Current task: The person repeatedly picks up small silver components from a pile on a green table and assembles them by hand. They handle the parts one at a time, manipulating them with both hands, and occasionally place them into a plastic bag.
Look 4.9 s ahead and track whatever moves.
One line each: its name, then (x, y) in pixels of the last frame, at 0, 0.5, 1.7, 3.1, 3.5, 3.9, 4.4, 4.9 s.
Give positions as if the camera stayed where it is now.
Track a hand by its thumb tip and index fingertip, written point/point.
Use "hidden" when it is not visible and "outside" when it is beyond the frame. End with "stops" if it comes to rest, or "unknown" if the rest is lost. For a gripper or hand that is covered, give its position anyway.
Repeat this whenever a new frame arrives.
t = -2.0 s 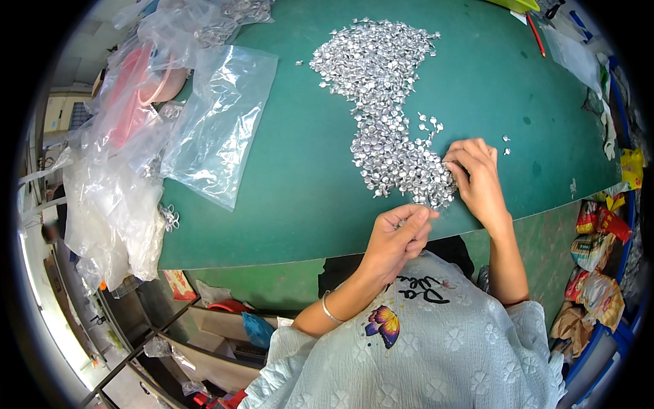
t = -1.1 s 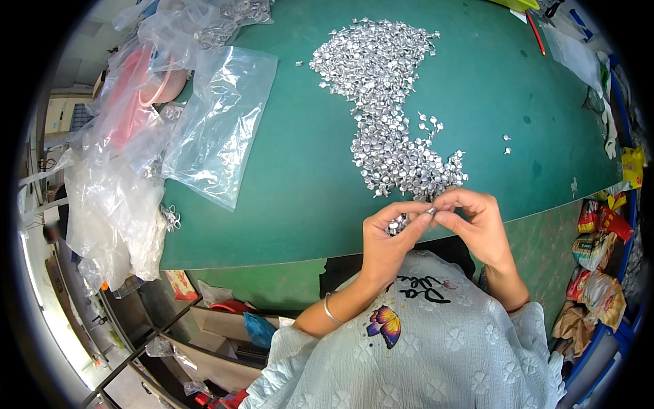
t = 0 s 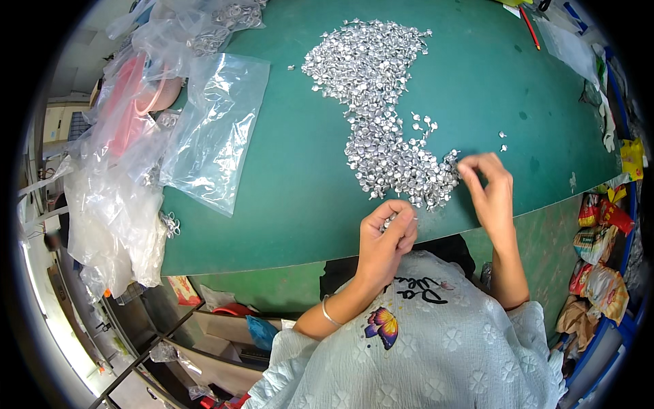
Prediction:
handful of small silver components: (389, 222) (397, 221) (395, 241) (397, 237) (398, 246) (398, 250) stops
small silver component: hidden (453, 171) (413, 217) hidden hidden hidden hidden hidden
small silver component: hidden hidden hidden (441, 222) (443, 232) (446, 236) stops
left hand: (407, 209)/(414, 219) (420, 212)/(428, 208) (404, 211)/(413, 220) (429, 229)/(431, 219) (434, 239)/(434, 225) (435, 244)/(435, 231) stops
right hand: (460, 171)/(464, 172) (454, 173)/(453, 179) (468, 155)/(468, 148) (445, 224)/(449, 217) (447, 232)/(452, 225) unknown

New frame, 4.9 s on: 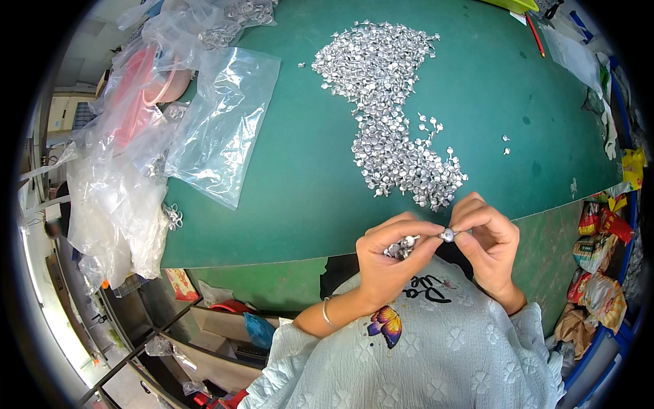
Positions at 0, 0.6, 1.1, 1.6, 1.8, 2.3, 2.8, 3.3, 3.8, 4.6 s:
handful of small silver components: (402, 247) (402, 247) (402, 245) (402, 242) (402, 240) (402, 242) (404, 241) (391, 218) (370, 205) (385, 217)
small silver component: (448, 235) (447, 234) (447, 232) (447, 231) (446, 230) (448, 230) (448, 230) (444, 193) hidden hidden
left hand: (437, 241)/(438, 227) (436, 240)/(438, 227) (435, 239)/(436, 229) (433, 237)/(433, 230) (435, 236)/(436, 223) (433, 236)/(437, 227) (435, 234)/(439, 224) (416, 211)/(417, 201) (394, 192)/(396, 184) (406, 200)/(418, 199)
right hand: (451, 237)/(456, 230) (450, 237)/(456, 229) (451, 235)/(455, 231) (452, 232)/(454, 231) (452, 232)/(455, 231) (452, 233)/(456, 232) (453, 231)/(457, 231) (451, 194)/(452, 197) (406, 8)/(395, 3) (455, 157)/(455, 153)

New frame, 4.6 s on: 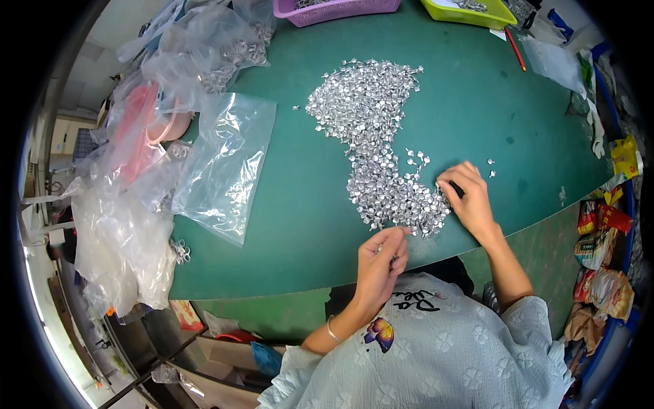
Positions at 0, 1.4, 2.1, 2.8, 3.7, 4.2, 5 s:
handful of small silver components: (380, 248) (400, 258) (398, 270) (398, 274) (376, 245) (371, 239) (387, 242)
small silver component: (437, 184) (432, 248) (435, 259) (436, 262) (417, 181) hidden hidden
left hand: (398, 232)/(409, 230) (425, 253)/(428, 239) (427, 263)/(431, 251) (424, 267)/(428, 255) (399, 235)/(399, 224) (389, 231)/(391, 222) (405, 228)/(414, 225)
right hand: (443, 186)/(443, 182) (437, 251)/(439, 245) (436, 265)/(441, 253) unknown

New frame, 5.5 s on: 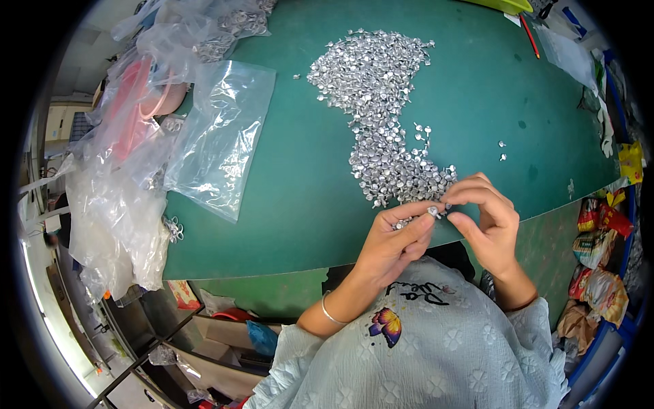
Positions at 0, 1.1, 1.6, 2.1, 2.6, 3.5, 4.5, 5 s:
handful of small silver components: (404, 223) (414, 238) (408, 239) (404, 242) (403, 242) (402, 243) (317, 158) hidden
small silver component: (433, 211) (443, 232) (443, 235) (444, 235) (444, 235) (443, 236) hidden hidden
clear plastic bag: (221, 137) (221, 137) (221, 137) (221, 137) (221, 137) (221, 137) (221, 137) (236, 141)
left hand: (427, 216)/(440, 206) (439, 241)/(449, 222) (435, 239)/(443, 223) (434, 241)/(440, 223) (434, 240)/(440, 226) (435, 244)/(437, 226) (307, 125)/(322, 136) (251, 71)/(245, 70)
right hand: (447, 217)/(450, 200) (449, 235)/(459, 226) (449, 242)/(458, 234) (448, 239)/(453, 230) (449, 236)/(449, 236) (446, 236)/(440, 233) (429, 180)/(429, 178) (425, 166)/(425, 164)

